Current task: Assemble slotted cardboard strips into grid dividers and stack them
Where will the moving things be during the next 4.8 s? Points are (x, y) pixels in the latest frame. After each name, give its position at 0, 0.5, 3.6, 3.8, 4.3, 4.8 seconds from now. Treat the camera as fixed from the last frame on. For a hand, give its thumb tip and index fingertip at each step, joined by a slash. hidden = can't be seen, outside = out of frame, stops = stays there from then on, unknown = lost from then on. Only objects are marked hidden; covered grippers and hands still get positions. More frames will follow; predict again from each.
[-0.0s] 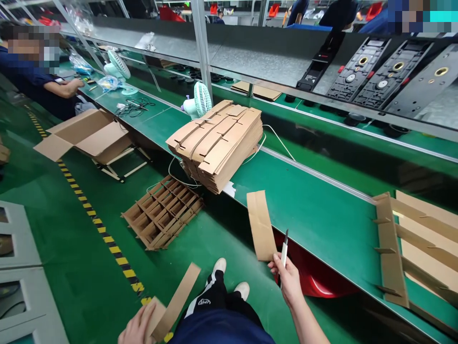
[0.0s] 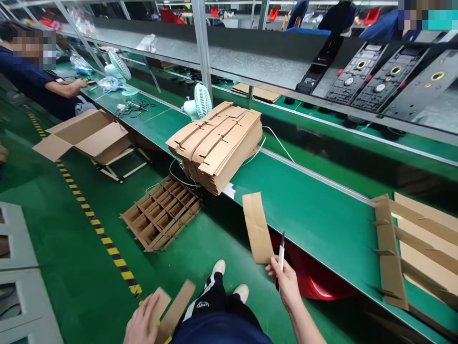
white utility knife: (281, 255) (262, 270) hidden hidden hidden (453, 239)
short cardboard scrap: (258, 227) (241, 240) (212, 140) (220, 143) (246, 150) (290, 163)
folded cardboard scrap strip: (169, 312) (227, 260) (211, 143) (218, 146) (242, 153) (282, 166)
long creased cardboard scrap strip: hidden hidden (268, 127) (277, 134) (306, 154) (354, 187)
left hand: (158, 324)/(164, 296) (236, 226)/(224, 217) (212, 154)/(204, 129) unknown
right hand: (272, 259)/(270, 258) (253, 272)/(252, 276) unknown

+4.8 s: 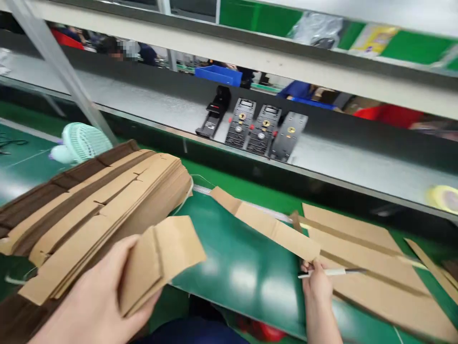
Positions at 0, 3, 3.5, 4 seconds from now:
white utility knife: (331, 272) outside outside hidden
right hand: (323, 265)/(326, 275) outside unknown

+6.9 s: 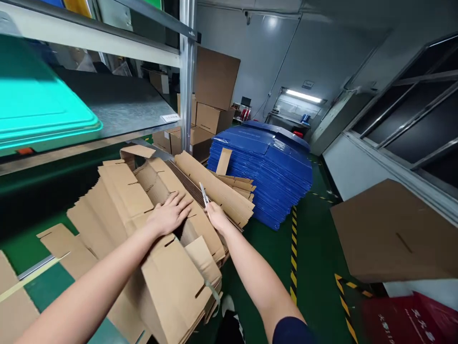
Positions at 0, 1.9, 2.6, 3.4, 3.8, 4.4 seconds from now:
white utility knife: (205, 196) (233, 188) (245, 201) (249, 188) (234, 181) (222, 178)
bundle of slotted cardboard strips: (168, 239) (197, 213) (203, 202) stops
curved cardboard scrap strip: (224, 161) (224, 161) (224, 161) (236, 187) (249, 189) (243, 206)
bent slotted cardboard strip: hidden hidden hidden (208, 188) (205, 194) (184, 212)
left hand: (188, 209)/(192, 201) (199, 202)/(188, 204) (235, 195)/(230, 194) (223, 179)/(216, 173) (218, 166)/(208, 168) (198, 174)/(183, 168)
right hand: (208, 202)/(209, 206) (233, 185)/(232, 193) (239, 191)/(241, 197) (249, 187)/(244, 187) (231, 179)/(231, 182) (219, 175)/(218, 178)

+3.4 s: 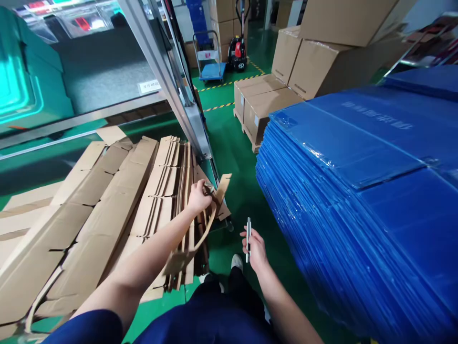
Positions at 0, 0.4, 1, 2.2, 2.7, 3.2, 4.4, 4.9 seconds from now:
white utility knife: (248, 237) (234, 207) (221, 191) (303, 198) (339, 263) outside (268, 262) (241, 304)
pale plastic strap: (232, 188) (232, 188) (231, 182) (268, 198) (322, 251) outside (257, 271) outside
curved cardboard scrap strip: (208, 225) (193, 257) (178, 266) (236, 237) (236, 237) hidden hidden hidden
bent slotted cardboard strip: (210, 191) (175, 203) (121, 216) (173, 193) stops
left hand: (209, 197)/(206, 183) (165, 186)/(161, 179) (124, 186)/(91, 175) (217, 213)/(211, 214) (210, 219)/(206, 213) (256, 264)/(251, 251) unknown
right hand: (245, 236)/(245, 227) (227, 203)/(231, 206) (215, 186)/(216, 189) (295, 190)/(292, 193) unknown

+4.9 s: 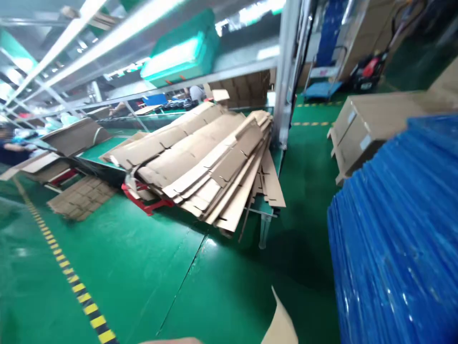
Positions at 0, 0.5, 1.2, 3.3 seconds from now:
white utility knife: (244, 325) (123, 322) (118, 191) (81, 170)
pale plastic strap: (178, 330) outside (67, 264) hidden
curved cardboard scrap strip: hidden (82, 310) (129, 220) hidden
crumpled cardboard scrap strip: (133, 182) (133, 182) (132, 178) (93, 193)

